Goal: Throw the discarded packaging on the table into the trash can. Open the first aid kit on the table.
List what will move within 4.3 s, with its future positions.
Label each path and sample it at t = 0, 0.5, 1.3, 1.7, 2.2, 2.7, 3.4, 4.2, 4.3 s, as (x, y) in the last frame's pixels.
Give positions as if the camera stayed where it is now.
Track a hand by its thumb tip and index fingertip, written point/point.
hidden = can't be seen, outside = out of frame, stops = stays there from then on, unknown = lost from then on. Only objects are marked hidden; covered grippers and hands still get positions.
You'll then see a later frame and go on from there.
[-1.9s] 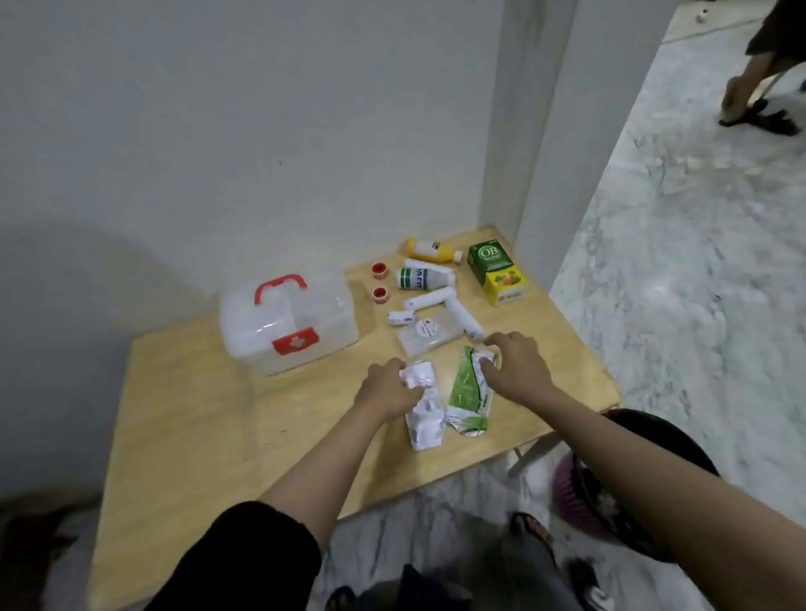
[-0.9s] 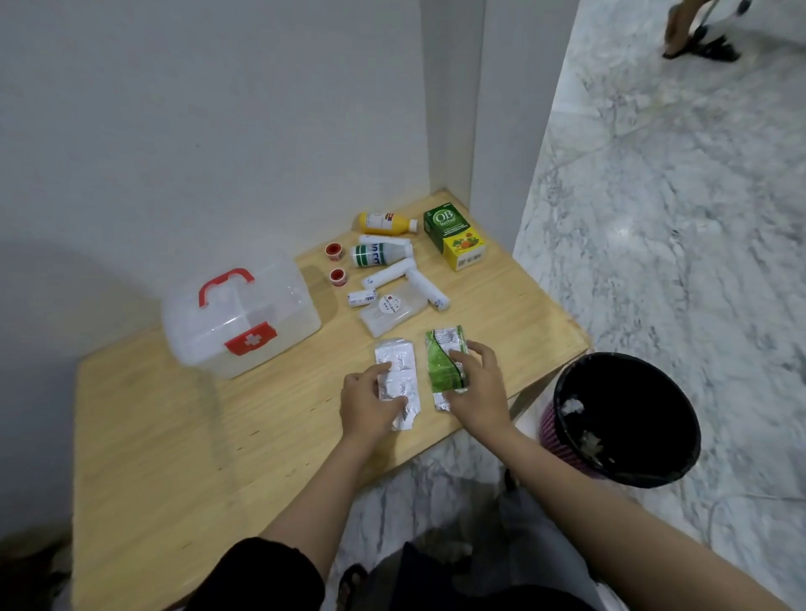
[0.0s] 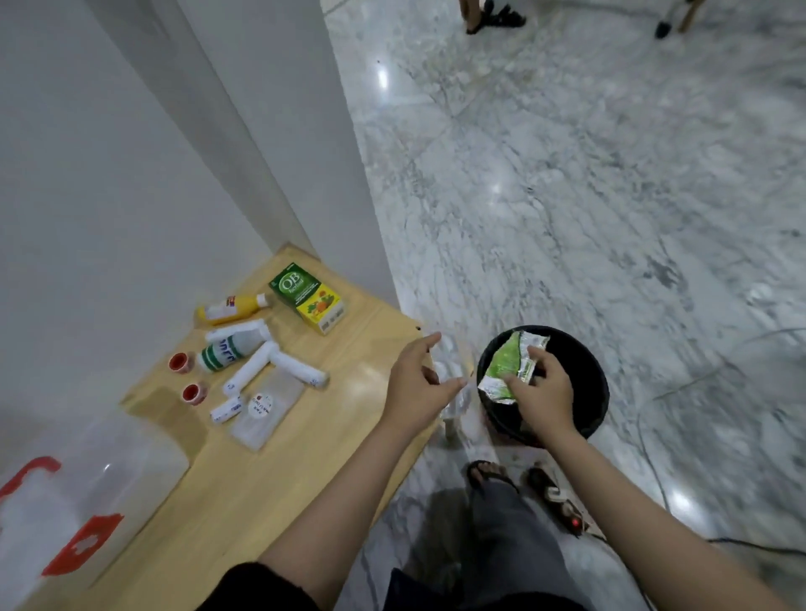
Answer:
silver foil wrapper: (450, 374) (539, 361) (510, 406) hidden hidden hidden hidden hidden hidden
green and white wrapper: (510, 364) (581, 363) (534, 424) hidden hidden hidden hidden hidden hidden
translucent first aid kit with red handle: (76, 504) (76, 504) (76, 504) (76, 504) (76, 504) (90, 507) (111, 527) (107, 530) (105, 523)
left hand: (464, 375)/(438, 332) (554, 343)/(536, 324) (466, 345)/(455, 314) (221, 442)/(201, 408) (46, 583)/outside (82, 572)/outside (63, 604)/(34, 601) (102, 581)/outside (91, 581)/outside
right hand: (505, 376)/(526, 352) (586, 359)/(598, 351) (500, 332)/(502, 316) (261, 387)/(250, 371) (107, 506)/(72, 489) (117, 511)/(70, 503) (146, 530)/(128, 534) (98, 548)/(43, 553) (71, 534)/(17, 539)

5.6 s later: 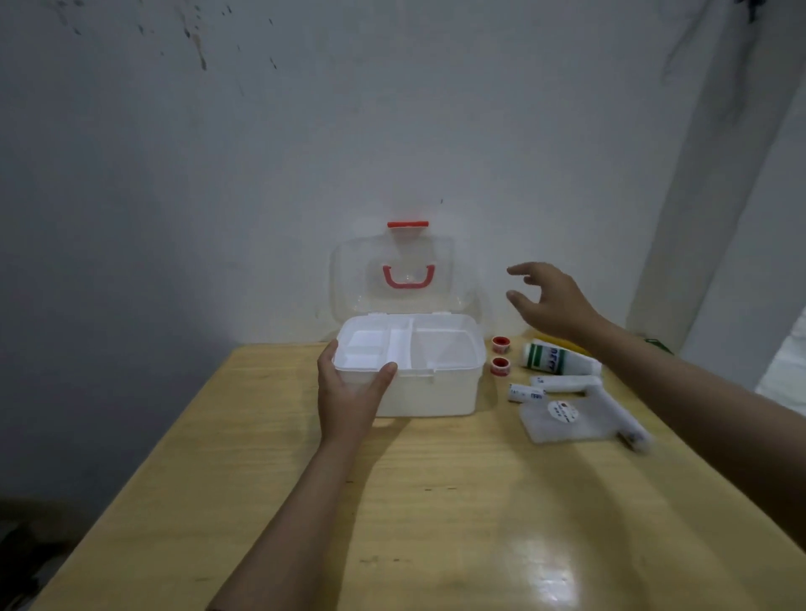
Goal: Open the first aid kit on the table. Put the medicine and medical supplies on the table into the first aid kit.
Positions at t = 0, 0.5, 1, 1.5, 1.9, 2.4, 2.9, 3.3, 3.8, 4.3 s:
green and yellow medicine box: (655, 343) (650, 371) (631, 327) (470, 319) (437, 346) (425, 356) stops
long white bandage roll: (620, 418) (620, 418) (620, 418) (620, 418) (620, 418) (620, 418) (620, 418) (620, 418) (623, 424) (615, 398)
right hand: (508, 292)/(511, 268) (652, 380)/(664, 362) (633, 353)/(645, 334) (487, 312)/(481, 300) (442, 337)/(436, 332) (441, 359)/(436, 347) (419, 365)/(422, 351) (485, 320)/(482, 308) (597, 407)/(596, 393) (608, 379)/(605, 370)

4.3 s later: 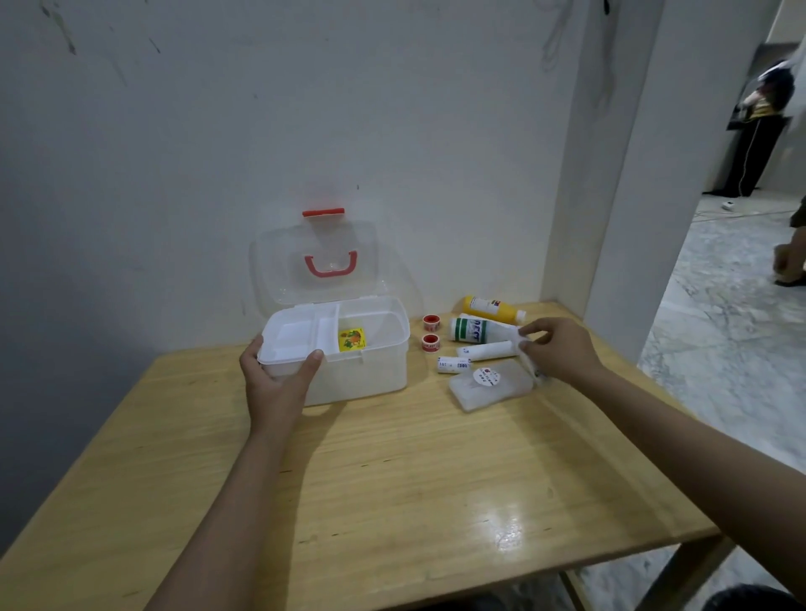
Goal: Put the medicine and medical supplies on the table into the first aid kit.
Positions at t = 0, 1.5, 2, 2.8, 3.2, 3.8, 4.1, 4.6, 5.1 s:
long white bandage roll: (528, 358) (324, 332) stops
flat clear packet with round sticker: (491, 384) (491, 384) (489, 386) (391, 315) (357, 326) (351, 334) stops
right hand: (520, 341)/(518, 334) (463, 347)/(467, 339) (507, 403)/(511, 382) (408, 315)/(421, 299) (360, 328)/(374, 312) (340, 340)/(353, 327) (353, 339)/(353, 324) (431, 297)/(428, 287) (503, 336)/(496, 326)

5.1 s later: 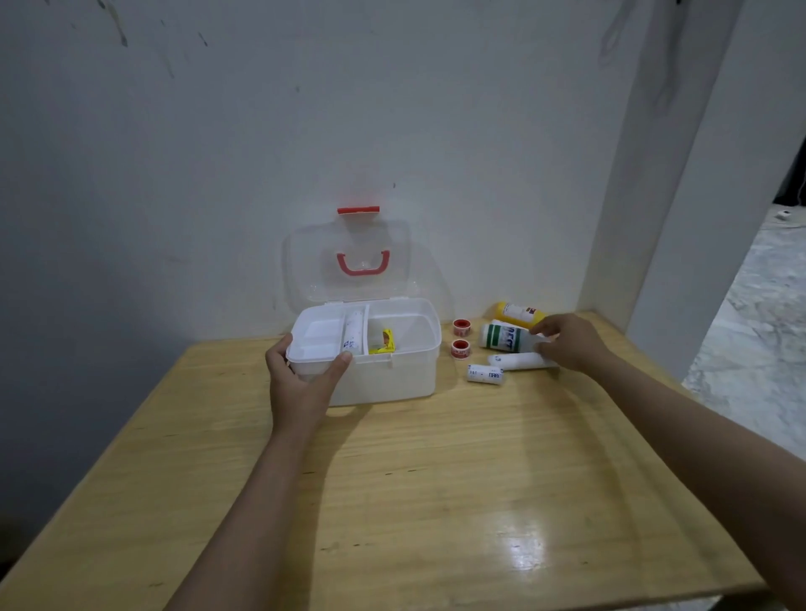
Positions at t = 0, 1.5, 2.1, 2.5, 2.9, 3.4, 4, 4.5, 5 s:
white bottle with green label: (514, 338) (450, 290) (386, 337) (379, 337) stops
yellow bottle with white cap: (521, 315) (521, 315) (521, 315) (521, 315) (521, 315) (527, 318) (512, 281) (425, 321) (415, 338)
left hand: (347, 355)/(294, 336) (347, 355)/(294, 336) (349, 356)/(294, 337) (350, 355)/(295, 336) (348, 355)/(296, 336) (353, 345)/(305, 307) (355, 345)/(308, 310) stops
right hand: (538, 346)/(531, 335) (483, 264)/(480, 254) (381, 330)/(379, 314) (384, 327)/(387, 312) (535, 310)/(531, 308) (551, 328)/(549, 314) (538, 278)/(540, 266) (436, 296)/(437, 280) (414, 333)/(411, 320)

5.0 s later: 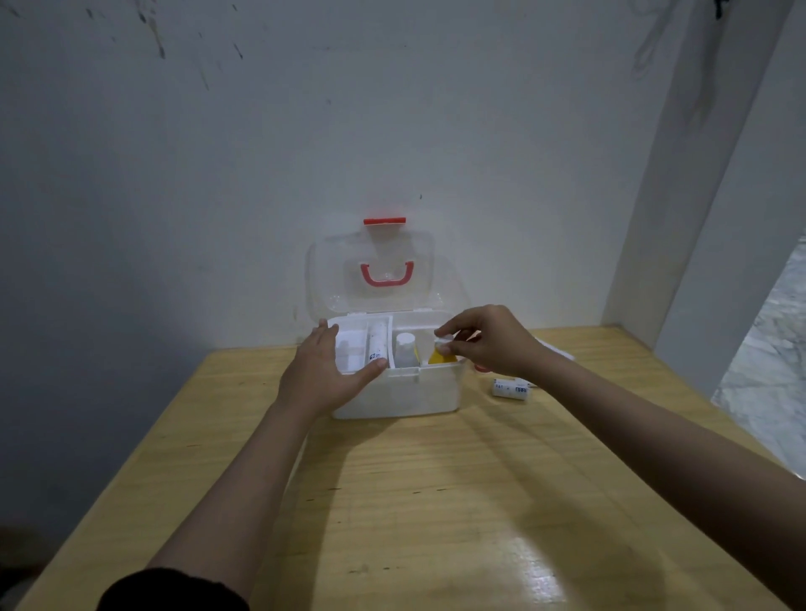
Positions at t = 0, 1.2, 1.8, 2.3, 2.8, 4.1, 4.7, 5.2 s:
long white bandage roll: (558, 352) (540, 341) (544, 362) (535, 317) (447, 309) (426, 336) stops
long white bandage roll: (549, 378) (549, 378) (546, 380) (536, 337) (460, 322) (443, 323) stops
right hand: (442, 346)/(438, 333) (560, 354)/(556, 344) (561, 387)/(557, 364) (553, 340)/(552, 315) (463, 305)/(454, 295) (438, 323)/(438, 304) (475, 306)/(475, 303) (469, 363)/(474, 339)

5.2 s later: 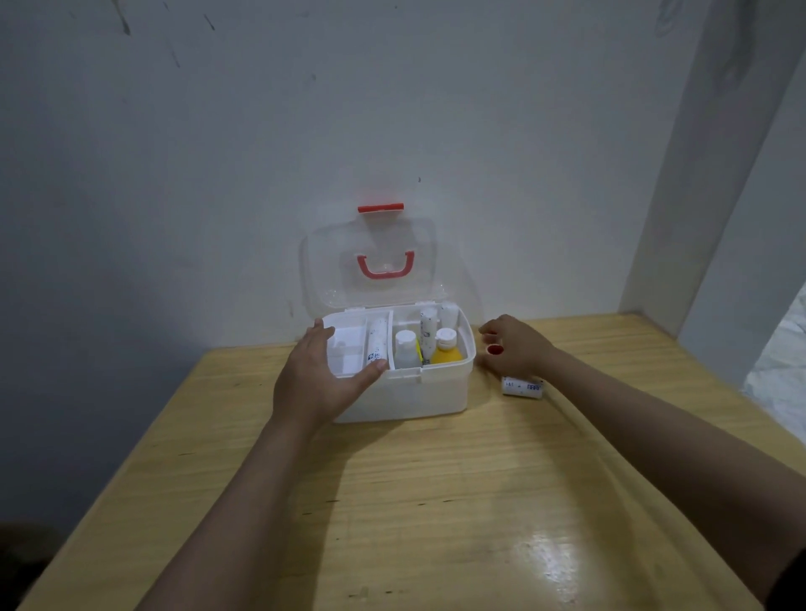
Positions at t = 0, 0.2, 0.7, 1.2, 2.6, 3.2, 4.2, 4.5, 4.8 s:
red and white tape roll: (489, 335) (496, 338) (503, 338) (503, 321) (508, 351) (508, 351) (515, 349) (516, 346) (498, 295)
red and white tape roll: (495, 353) (501, 353) (515, 346) (517, 330) (517, 366) (519, 365) (510, 365) (508, 363) (489, 312)
right hand: (477, 358)/(481, 331) (489, 362)/(489, 341) (503, 356)/(500, 342) (501, 340)/(497, 319) (512, 363)/(518, 354) (514, 370)/(522, 374) (507, 372)/(511, 370) (503, 369)/(510, 366) (484, 320)/(490, 312)

